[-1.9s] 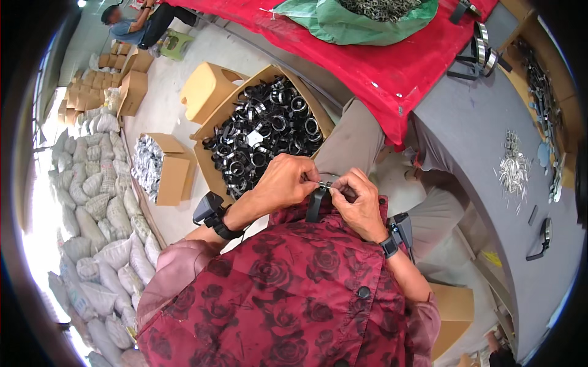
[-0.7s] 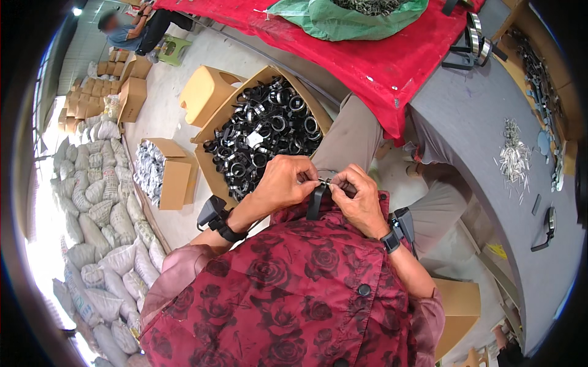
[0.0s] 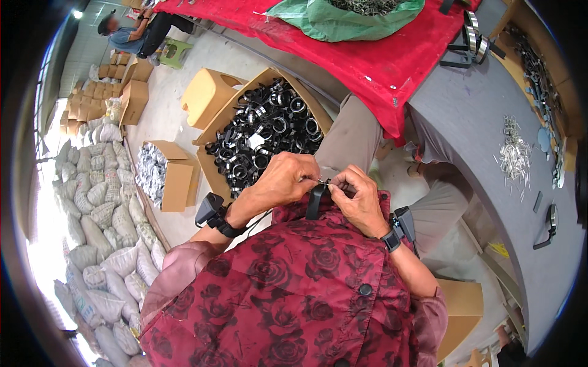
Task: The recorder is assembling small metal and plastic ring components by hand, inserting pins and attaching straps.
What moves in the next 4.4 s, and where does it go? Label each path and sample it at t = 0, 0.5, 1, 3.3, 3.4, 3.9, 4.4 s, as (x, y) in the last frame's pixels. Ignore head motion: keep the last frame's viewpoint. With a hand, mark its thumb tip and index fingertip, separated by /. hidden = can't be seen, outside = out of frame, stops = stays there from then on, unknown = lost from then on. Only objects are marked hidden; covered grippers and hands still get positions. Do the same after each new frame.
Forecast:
metal-banded black ring with handle and lid: (320, 187) (306, 190) (319, 181) stops

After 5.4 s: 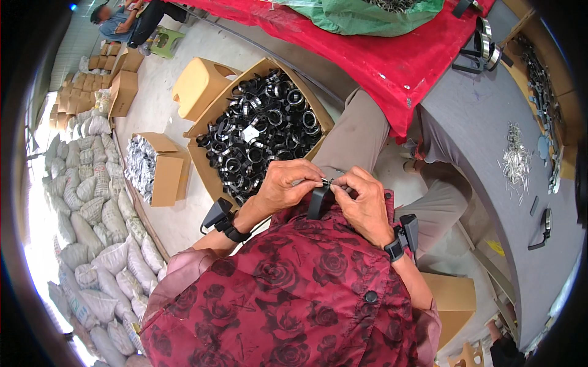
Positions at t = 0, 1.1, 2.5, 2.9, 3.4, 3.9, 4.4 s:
metal-banded black ring with handle and lid: (322, 187) (326, 187) (340, 181) (340, 185) (340, 185) (341, 187) (346, 191)
left hand: (317, 183)/(318, 181) (324, 183)/(323, 179) (340, 173)/(340, 169) (330, 174)/(339, 167) (335, 183)/(343, 168) (334, 189)/(342, 177) (336, 190)/(346, 181)
right hand: (337, 189)/(338, 186) (340, 187)/(344, 184) (346, 177)/(347, 172) (348, 179)/(349, 177) (348, 180)/(351, 178) (349, 182)/(351, 179) (353, 186)/(356, 184)

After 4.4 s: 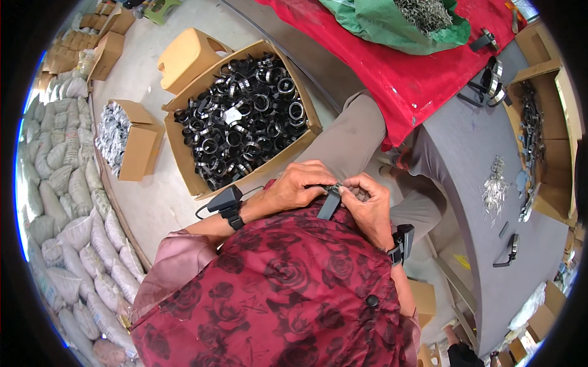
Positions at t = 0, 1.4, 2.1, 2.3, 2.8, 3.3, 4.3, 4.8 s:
metal-banded black ring with handle and lid: (333, 193) (342, 186) (336, 187) (341, 186) (359, 190) (405, 189) (442, 234) (407, 246)
small flat dark gray tool: (503, 229) (503, 229) (503, 229) (503, 229) (503, 229) (503, 229) (495, 217) (419, 249)
left hand: (322, 190)/(334, 183) (330, 184)/(340, 174) (337, 199)/(343, 178) (342, 195)/(348, 176) (351, 195)/(358, 176) (387, 191)/(400, 169) (428, 242)/(453, 226) (390, 263)/(426, 237)
right hand: (341, 189)/(344, 187) (338, 196)/(355, 170) (348, 194)/(355, 172) (353, 193)/(360, 171) (360, 199)/(372, 175) (400, 210)/(431, 183) (493, 225)/(490, 225) (417, 263)/(430, 254)

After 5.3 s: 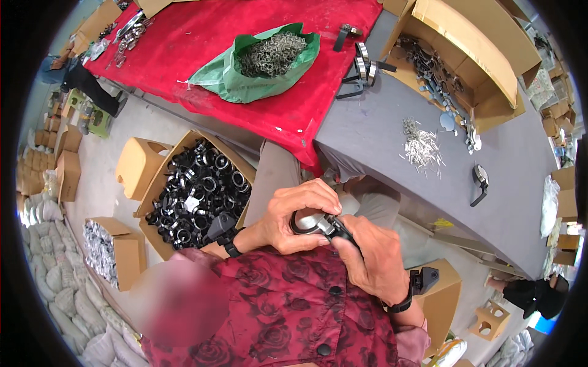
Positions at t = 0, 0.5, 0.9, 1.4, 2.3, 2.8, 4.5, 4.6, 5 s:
metal-banded black ring with handle and lid: (317, 223) (316, 234) (318, 240) (313, 245) (316, 250) (321, 243) (356, 200) (358, 192) (375, 129)
small flat dark gray tool: hidden hidden hidden hidden hidden hidden (407, 200) (414, 197) (446, 176)
left hand: (327, 240)/(335, 211) (318, 247)/(329, 225) (319, 253)/(329, 232) (318, 254)/(326, 234) (323, 257)/(329, 239) (320, 254)/(327, 234) (351, 214)/(363, 186) (351, 207)/(364, 180) (365, 144)/(380, 122)
right hand: (328, 244)/(339, 219) (315, 257)/(332, 229) (320, 257)/(334, 233) (319, 266)/(332, 240) (330, 264)/(335, 241) (325, 260)/(335, 239) (402, 196)/(399, 189) (410, 196)/(409, 188) (444, 179)/(449, 171)

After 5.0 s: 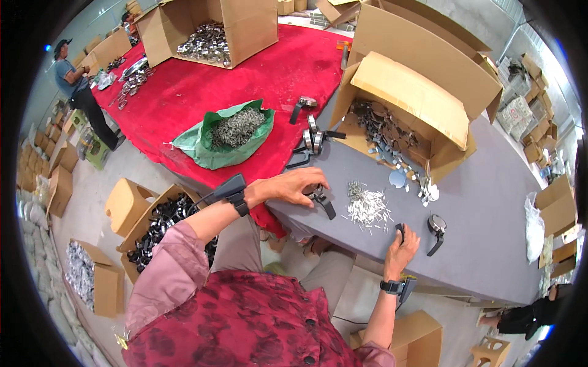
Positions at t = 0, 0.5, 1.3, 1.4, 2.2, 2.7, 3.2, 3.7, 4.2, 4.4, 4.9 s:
metal-banded black ring with handle and lid: (316, 194) (311, 170) (285, 104) stops
metal-banded black ring with handle: (316, 143) (316, 143) (316, 143) (316, 143) (330, 179) (325, 198) (321, 201) stops
round metal lid with tab: hidden hidden hidden hidden hidden hidden (393, 175) (397, 178) (347, 202) (329, 198) (325, 202)
left hand: (312, 207)/(327, 187) (299, 173)/(313, 168) (282, 96)/(294, 84) (319, 125)/(311, 118) (320, 172)/(320, 165) (307, 191)/(312, 185) (312, 227)/(319, 205) (311, 228)/(319, 207) (314, 226)/(320, 189) (313, 226)/(317, 186) (311, 228)/(318, 207)
right hand: (398, 234)/(404, 226) (398, 236)/(412, 226) (398, 236)/(407, 229) (398, 236)/(408, 228) (396, 231)/(405, 224) (322, 220)/(330, 212) (359, 213)/(363, 205) (396, 181)/(410, 179) (357, 206)/(360, 206) (341, 204)/(342, 201) (335, 214)/(332, 205)

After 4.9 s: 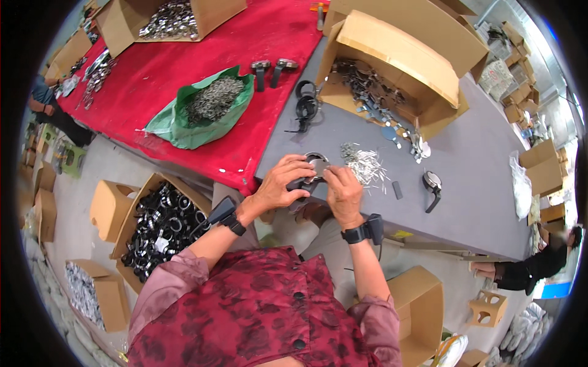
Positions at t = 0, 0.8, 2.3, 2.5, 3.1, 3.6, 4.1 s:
left hand: (306, 196)/(312, 174) (293, 124)/(309, 97) (351, 270)/(324, 275) (339, 302)/(317, 295) (362, 328)/(360, 323) (388, 317)/(390, 309) (423, 283)/(415, 284)
right hand: (330, 179)/(326, 170) (282, 224)/(279, 218) (212, 238)/(209, 236) (199, 228)/(194, 223) (253, 242)/(251, 233) (237, 196)/(235, 187) (249, 185)/(248, 174)

